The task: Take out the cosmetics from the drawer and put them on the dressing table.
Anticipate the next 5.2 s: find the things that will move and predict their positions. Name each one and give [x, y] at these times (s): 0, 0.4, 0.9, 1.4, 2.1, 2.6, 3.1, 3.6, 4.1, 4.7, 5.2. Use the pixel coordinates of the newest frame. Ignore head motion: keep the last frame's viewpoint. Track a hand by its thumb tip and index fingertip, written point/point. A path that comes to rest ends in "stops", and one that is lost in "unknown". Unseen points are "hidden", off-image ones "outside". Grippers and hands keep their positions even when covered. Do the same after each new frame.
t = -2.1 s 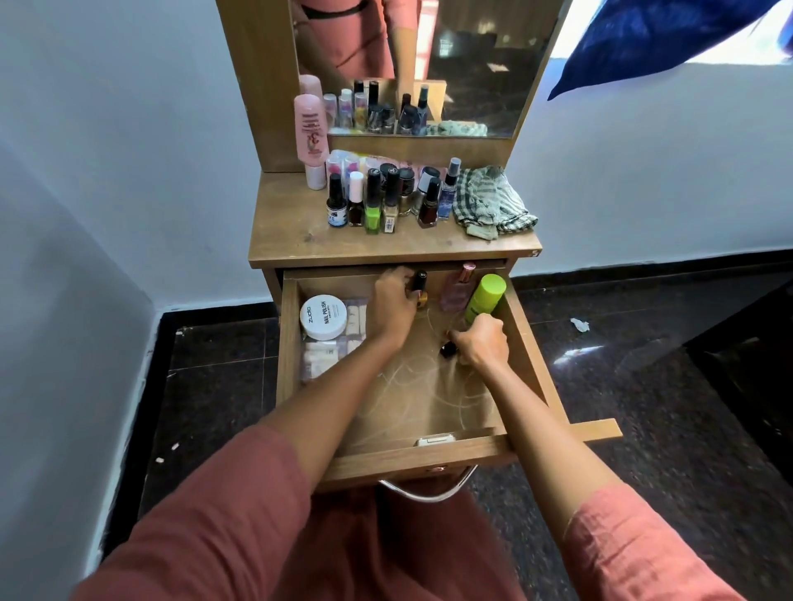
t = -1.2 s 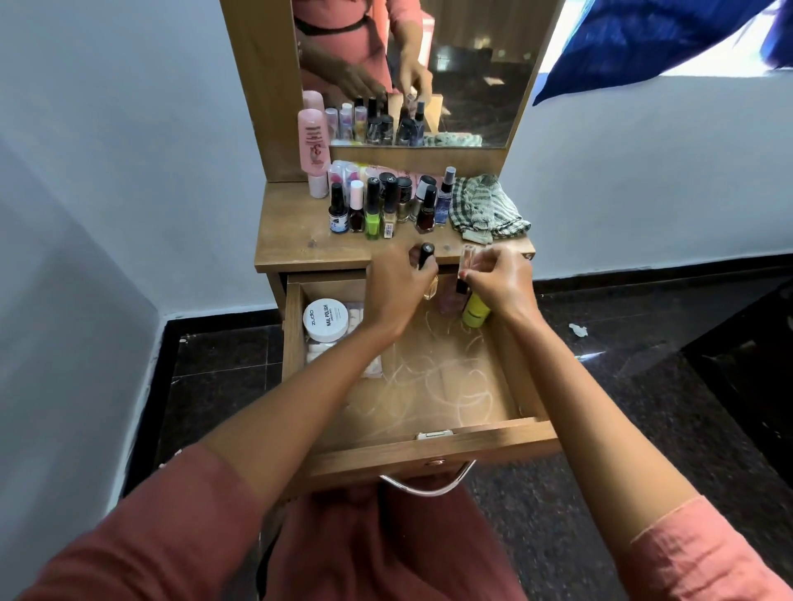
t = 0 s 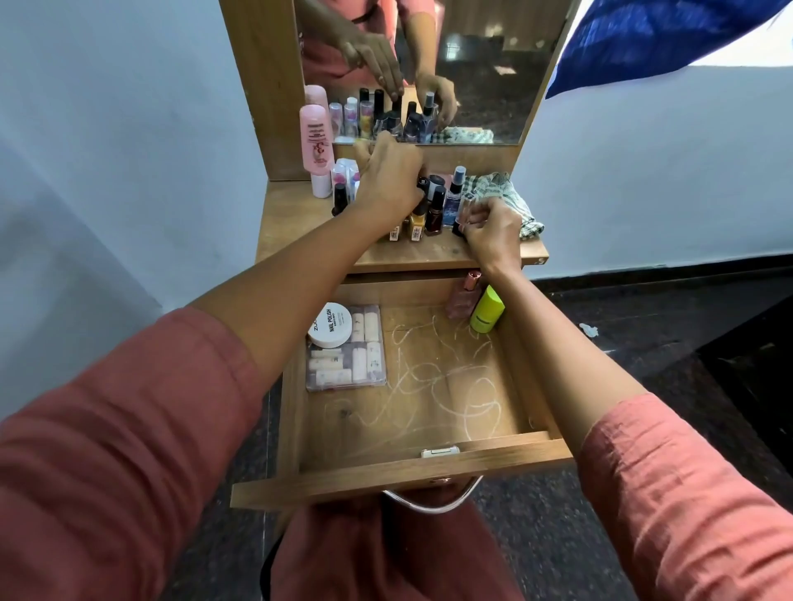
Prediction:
pink perfume bottle: [463, 297] [463, 297] [463, 297] [470, 293] [427, 267] [398, 220] stops
lime green bottle: [488, 310] [488, 310] [490, 306] [487, 305] [462, 273] [450, 222] [444, 217] stops
clear plastic box of false nails: [347, 351] [347, 351] [347, 351] [347, 351] [347, 351] [347, 351] [347, 351] [347, 351] [347, 355] [357, 358] [365, 378]
round white jar: [330, 325] [330, 325] [330, 325] [330, 325] [330, 325] [330, 325] [330, 325] [333, 324] [337, 324] [346, 325] [354, 348]
left hand: [414, 183]/[419, 169] [427, 202]/[437, 193] [441, 310]/[449, 291] [464, 304]/[460, 286] [416, 273]/[427, 241] [386, 221]/[394, 196] [385, 231]/[390, 192] [355, 282]/[362, 266] [342, 317]/[345, 297] [358, 321]/[334, 301] [355, 335]/[336, 312]
right hand: [471, 223]/[472, 210] [492, 240]/[491, 232] [489, 303]/[507, 278] [497, 313]/[497, 289] [453, 277]/[475, 240] [436, 218]/[460, 191] [440, 226]/[472, 189] [415, 307]/[415, 296] [364, 383]/[361, 342] [394, 385]/[382, 352] [392, 393]/[399, 371]

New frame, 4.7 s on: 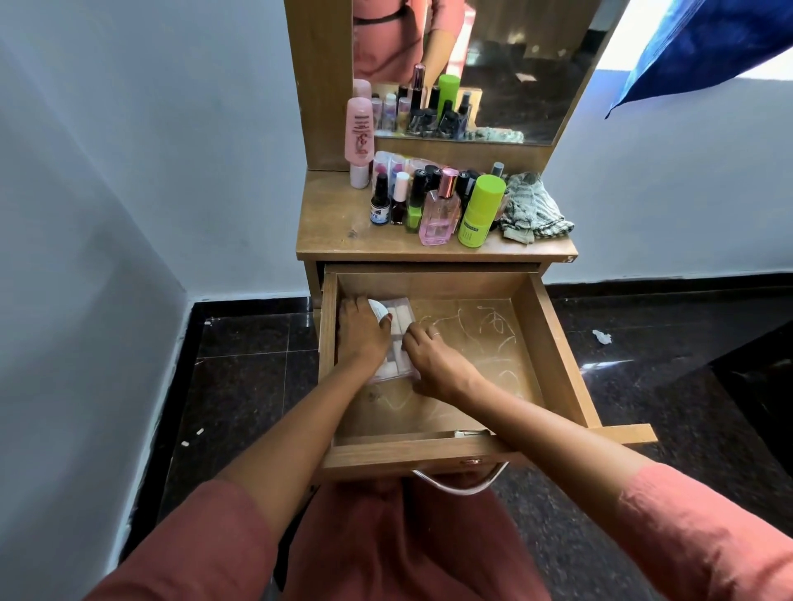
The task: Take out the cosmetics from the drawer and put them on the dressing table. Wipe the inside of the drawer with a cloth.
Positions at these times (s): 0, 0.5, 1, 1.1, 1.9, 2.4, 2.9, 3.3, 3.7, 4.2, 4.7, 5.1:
clear plastic box of false nails: [390, 343] [397, 362] [406, 362] [408, 362] [380, 315] [330, 251] [328, 228] [334, 220] [327, 221] stops
round white jar: [378, 312] [386, 334] [387, 331] [390, 331] [357, 278] [306, 218] [306, 197] [315, 190] stops
left hand: [386, 311]/[364, 291] [385, 324]/[365, 301] [394, 331]/[362, 331] [396, 332]/[368, 333] [348, 285]/[337, 279] [296, 221]/[284, 220] [294, 204]/[290, 200] [302, 195]/[296, 187] [289, 219]/[301, 210] [345, 253]/[354, 235] [503, 251]/[513, 234] [526, 244]/[515, 231]
right hand: [419, 374]/[408, 342] [418, 381]/[424, 361] [420, 362]/[429, 366] [423, 357]/[439, 365] [394, 325]/[407, 302] [343, 285]/[354, 255] [356, 254]/[346, 229] [350, 253]/[350, 220] [365, 259]/[354, 238] [455, 272]/[446, 265] [534, 233]/[544, 227] [518, 209]/[549, 208]

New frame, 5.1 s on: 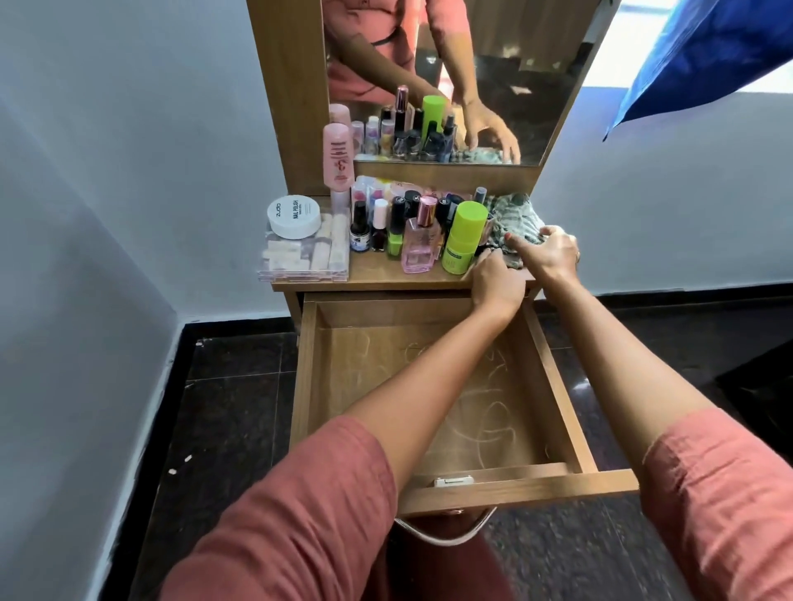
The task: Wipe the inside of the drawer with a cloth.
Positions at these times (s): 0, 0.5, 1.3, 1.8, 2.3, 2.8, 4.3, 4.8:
green checkered cloth: [515, 224] [512, 230] [459, 378] [372, 388] [380, 376] [390, 388] [368, 347] [368, 354]
left hand: [516, 270]/[504, 255] [509, 279]/[514, 269] [451, 355]/[463, 356] [372, 368]/[373, 351] [378, 345]/[381, 340] [359, 355]/[361, 353] [316, 351]/[306, 314] [315, 352]/[304, 313]
right hand: [508, 231]/[541, 228] [525, 237]/[528, 236] [490, 381]/[485, 387] [383, 371]/[389, 388] [372, 346]/[366, 362] [397, 376]/[421, 350] [325, 367]/[328, 326] [332, 384]/[329, 342]

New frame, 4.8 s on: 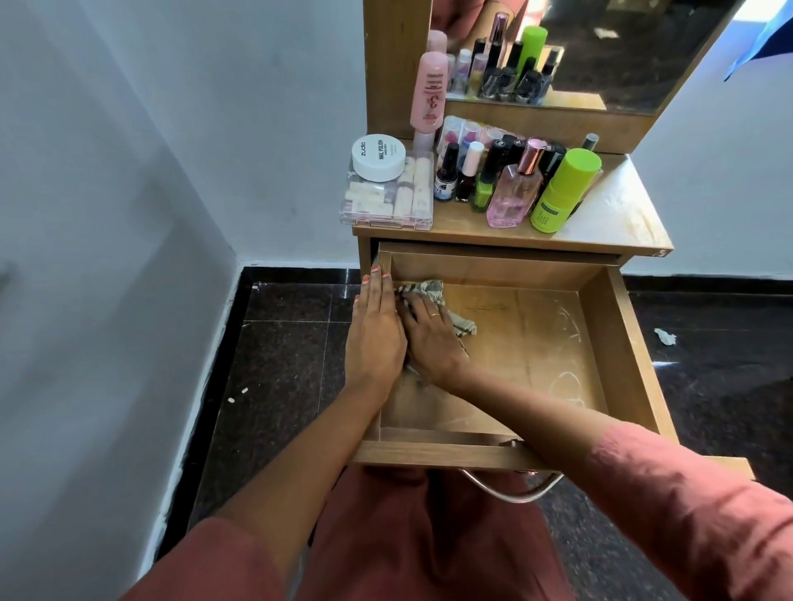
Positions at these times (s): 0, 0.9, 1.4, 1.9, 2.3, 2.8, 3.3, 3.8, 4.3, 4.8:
green checkered cloth: [437, 310] [559, 315] [519, 312] [555, 317] [569, 373] [554, 321] [474, 312] [431, 324] [426, 313] [431, 306]
right hand: [399, 335]/[397, 294] [529, 318]/[538, 289] [494, 317]/[494, 290] [546, 316]/[548, 302] [560, 365]/[561, 346] [558, 318]/[555, 294] [448, 315]/[447, 284] [408, 336]/[398, 302] [407, 313]/[398, 283] [404, 305]/[402, 276]

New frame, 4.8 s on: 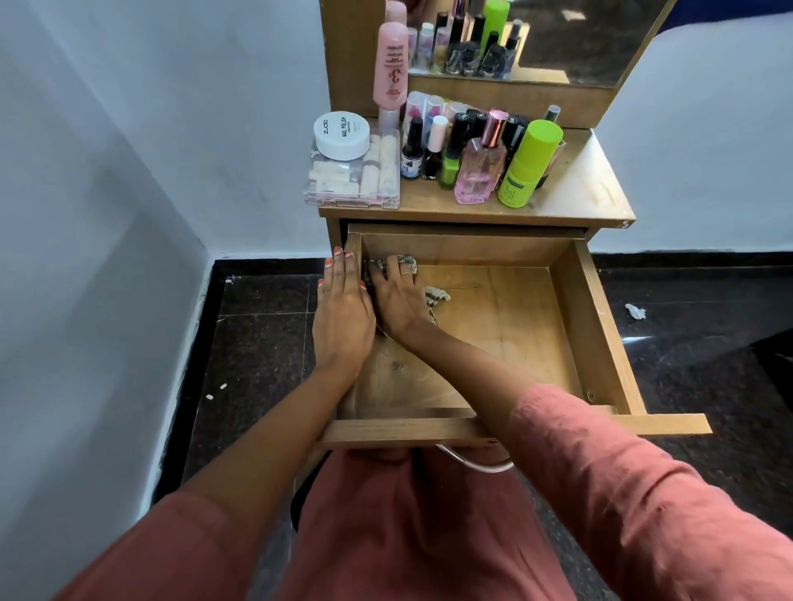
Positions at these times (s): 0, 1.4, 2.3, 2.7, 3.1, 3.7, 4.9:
green checkered cloth: [405, 288] [396, 370] [394, 371] [405, 323] [398, 371] [435, 371] [485, 307]
right hand: [378, 287]/[374, 258] [403, 394]/[378, 403] [409, 376]/[378, 391] [402, 340]/[388, 340] [410, 388]/[375, 406] [456, 377]/[423, 391] [487, 317]/[472, 288]

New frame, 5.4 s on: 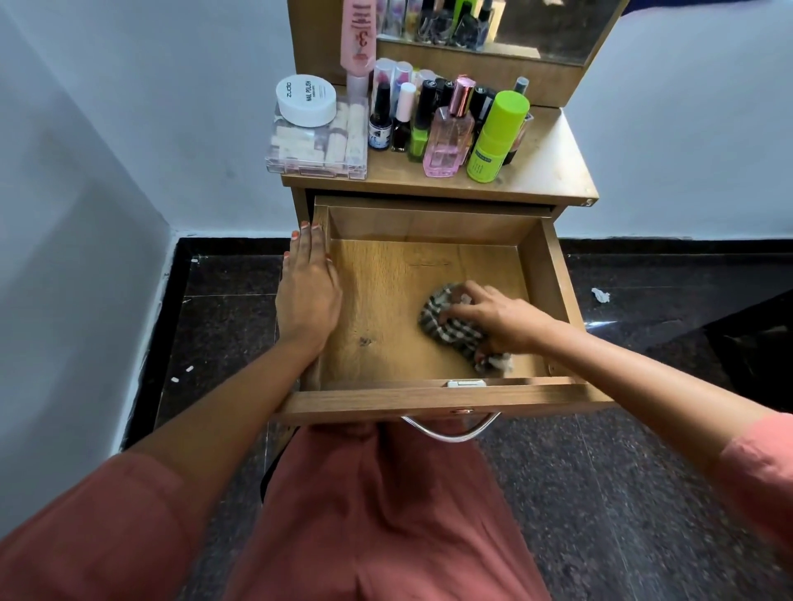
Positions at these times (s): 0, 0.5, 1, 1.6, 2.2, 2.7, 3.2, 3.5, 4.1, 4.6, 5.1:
green checkered cloth: [457, 323] [459, 314] [484, 336] [433, 339] [391, 344] [491, 342] [483, 307] [474, 262] [490, 351] [483, 303] [476, 259]
right hand: [482, 338]/[440, 306] [476, 325]/[445, 290] [501, 368]/[477, 308] [443, 372]/[426, 317] [409, 358]/[378, 316] [527, 348]/[498, 318] [514, 315]/[480, 274] [500, 271]/[472, 235] [523, 348]/[491, 323] [511, 295]/[479, 269] [498, 263]/[483, 235]

